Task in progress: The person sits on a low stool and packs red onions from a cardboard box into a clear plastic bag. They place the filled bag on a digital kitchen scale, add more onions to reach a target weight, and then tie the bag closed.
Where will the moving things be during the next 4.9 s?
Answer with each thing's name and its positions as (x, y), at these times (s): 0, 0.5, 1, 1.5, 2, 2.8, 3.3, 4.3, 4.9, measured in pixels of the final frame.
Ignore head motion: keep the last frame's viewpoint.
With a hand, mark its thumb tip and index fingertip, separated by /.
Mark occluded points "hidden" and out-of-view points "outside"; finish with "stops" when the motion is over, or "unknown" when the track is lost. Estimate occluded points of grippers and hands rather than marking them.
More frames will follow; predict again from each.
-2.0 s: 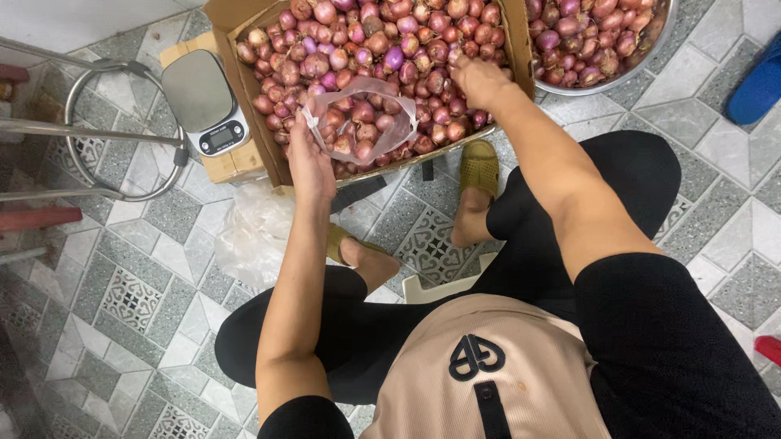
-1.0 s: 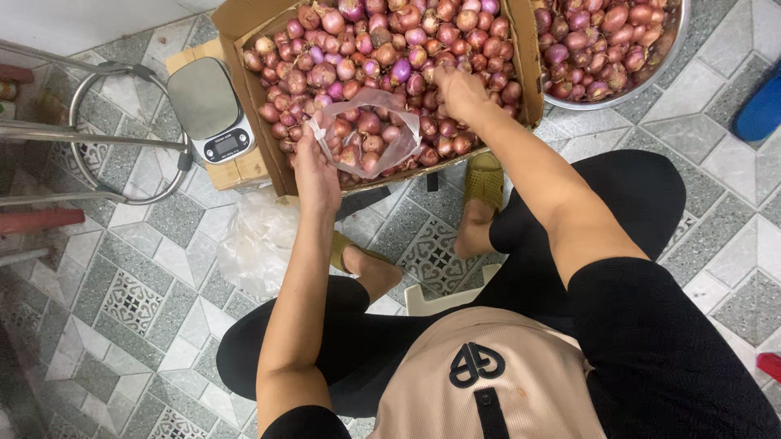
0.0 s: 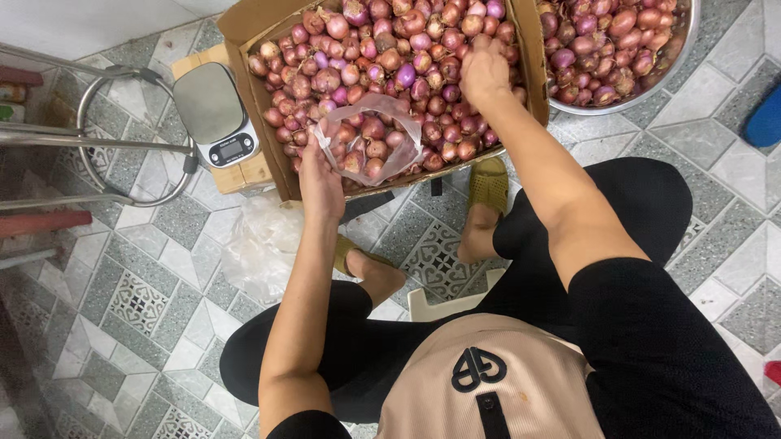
handful of red onions: (476, 63) (516, 11) (495, 53) (446, 53) (391, 126) (380, 140) (393, 113) (387, 140) hidden
left hand: (310, 138)/(324, 119) (312, 141)/(325, 122) (308, 140)/(322, 121) (307, 145)/(322, 125) (301, 146)/(320, 123) (310, 147)/(329, 125) (308, 149)/(326, 126) (308, 150)/(326, 128) (303, 155)/(324, 132)
right hand: (470, 74)/(474, 62) outside (469, 69)/(485, 45) (423, 37)/(423, 44) (375, 129)/(379, 131) (362, 141)/(372, 126) (383, 112)/(377, 105) (391, 149)/(387, 137) (447, 29)/(441, 31)

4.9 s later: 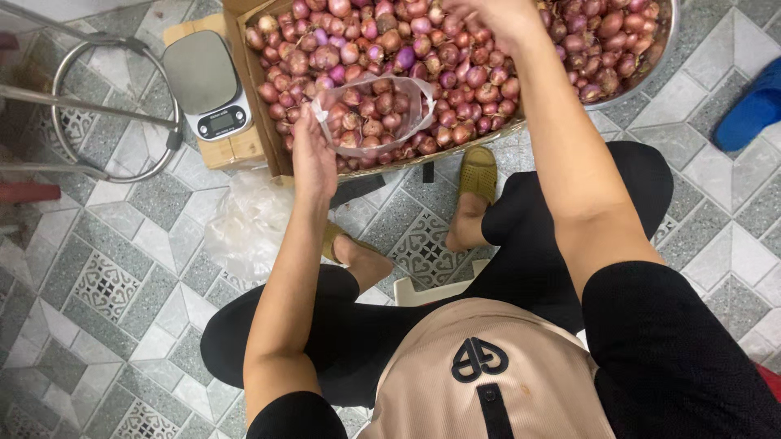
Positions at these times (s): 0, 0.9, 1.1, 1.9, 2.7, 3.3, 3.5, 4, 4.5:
handful of red onions: hidden (465, 67) (460, 29) (484, 22) (473, 32) (495, 5) (484, 35) (473, 42) (379, 84)
right hand: outside/(444, 0) (452, 83)/(455, 71) (452, 28)/(442, 20) (480, 26)/(481, 2) (461, 31)/(467, 7) outside (470, 46)/(477, 36) (458, 40)/(470, 34) (360, 99)/(342, 82)

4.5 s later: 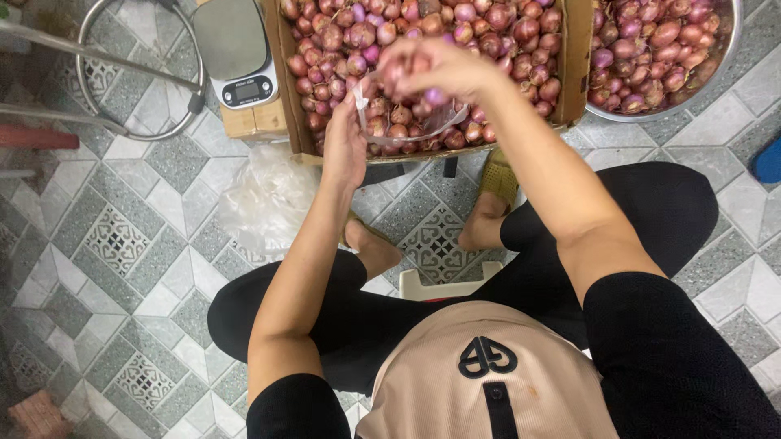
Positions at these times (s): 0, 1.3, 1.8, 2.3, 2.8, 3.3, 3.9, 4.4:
handful of red onions: (417, 76) (426, 83) (429, 88) (422, 72) (392, 112) hidden hidden hidden
handful of red onions: hidden hidden hidden hidden hidden hidden (536, 69) (581, 14)
right hand: (395, 90)/(379, 69) (419, 93)/(415, 86) (431, 103)/(420, 77) (410, 50)/(409, 59) (389, 124)/(389, 100) (528, 36)/(535, 26) (530, 66)/(555, 37) outside

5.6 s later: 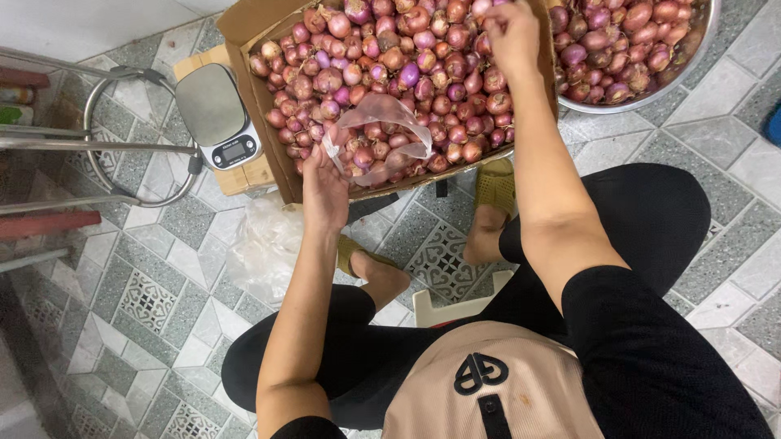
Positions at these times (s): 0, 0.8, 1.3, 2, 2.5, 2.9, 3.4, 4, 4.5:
clear plastic bag of onions: (377, 139) (378, 143) (375, 140) (373, 149) (361, 156) (361, 156) (365, 156) (363, 160) (360, 162)
handful of red onions: (498, 29) (481, 33) (470, 71) (401, 78) (365, 132) (381, 121) (391, 121) (369, 144) (376, 140)
left hand: (314, 149)/(334, 128) (313, 154)/(334, 132) (311, 153)/(332, 132) (308, 158)/(324, 134) (310, 155)/(326, 131) (306, 156)/(323, 131) (307, 156)/(325, 131) (304, 159)/(323, 142) (298, 159)/(317, 141)
right hand: (489, 20)/(485, 10) (482, 22)/(469, 9) (456, 90)/(459, 52) (409, 54)/(386, 63) (351, 148)/(361, 126) (374, 112)/(359, 106) (379, 111)/(372, 99) (348, 148)/(347, 137) (373, 121)/(367, 125)

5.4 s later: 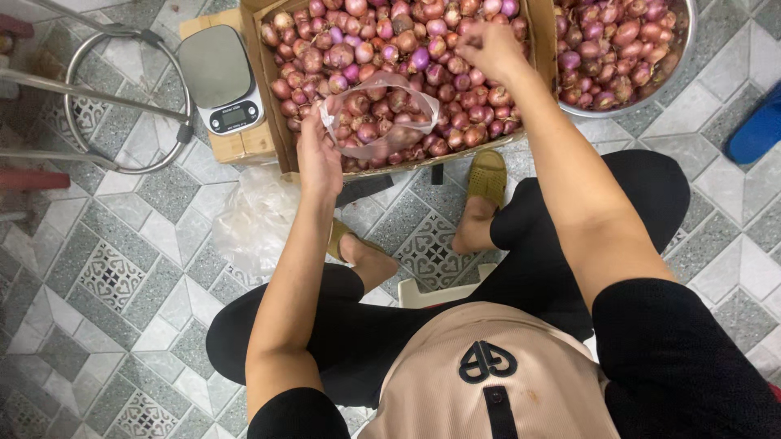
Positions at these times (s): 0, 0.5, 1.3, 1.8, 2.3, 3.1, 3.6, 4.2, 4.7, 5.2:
handful of red onions: hidden (473, 102) (469, 76) (474, 54) (465, 63) (470, 58) (469, 67) (384, 100) (410, 95) (404, 102)
right hand: (458, 53)/(457, 47) (469, 118)/(466, 106) (467, 95)/(459, 83) (469, 55)/(462, 44) (455, 71)/(458, 54) (455, 69)/(456, 58) (457, 68)/(466, 52) (385, 118)/(369, 98) (398, 98)/(398, 96) (394, 103)/(387, 94)

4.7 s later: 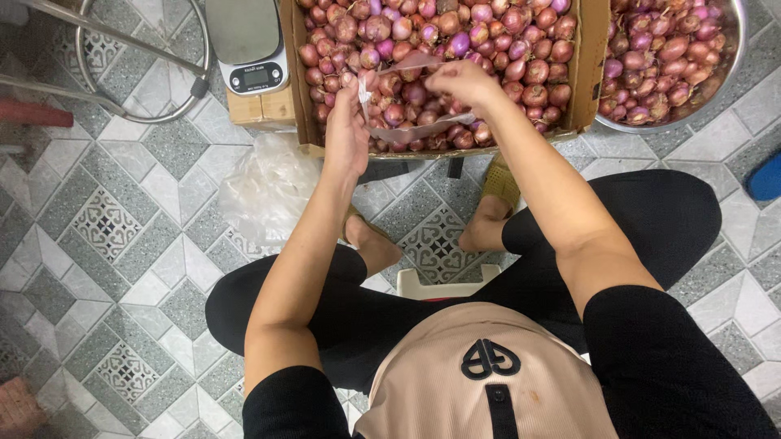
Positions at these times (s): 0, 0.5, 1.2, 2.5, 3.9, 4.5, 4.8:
handful of red onions: (442, 85) (435, 92) (409, 101) hidden hidden hidden hidden
handful of red onions: hidden hidden hidden (555, 42) (505, 101) (536, 66) (514, 77)
right hand: (429, 86)/(429, 84) (425, 90)/(418, 81) (398, 103)/(385, 84) (542, 38)/(538, 32) (495, 128)/(502, 121) (538, 87)/(528, 41) (498, 80)/(495, 75)

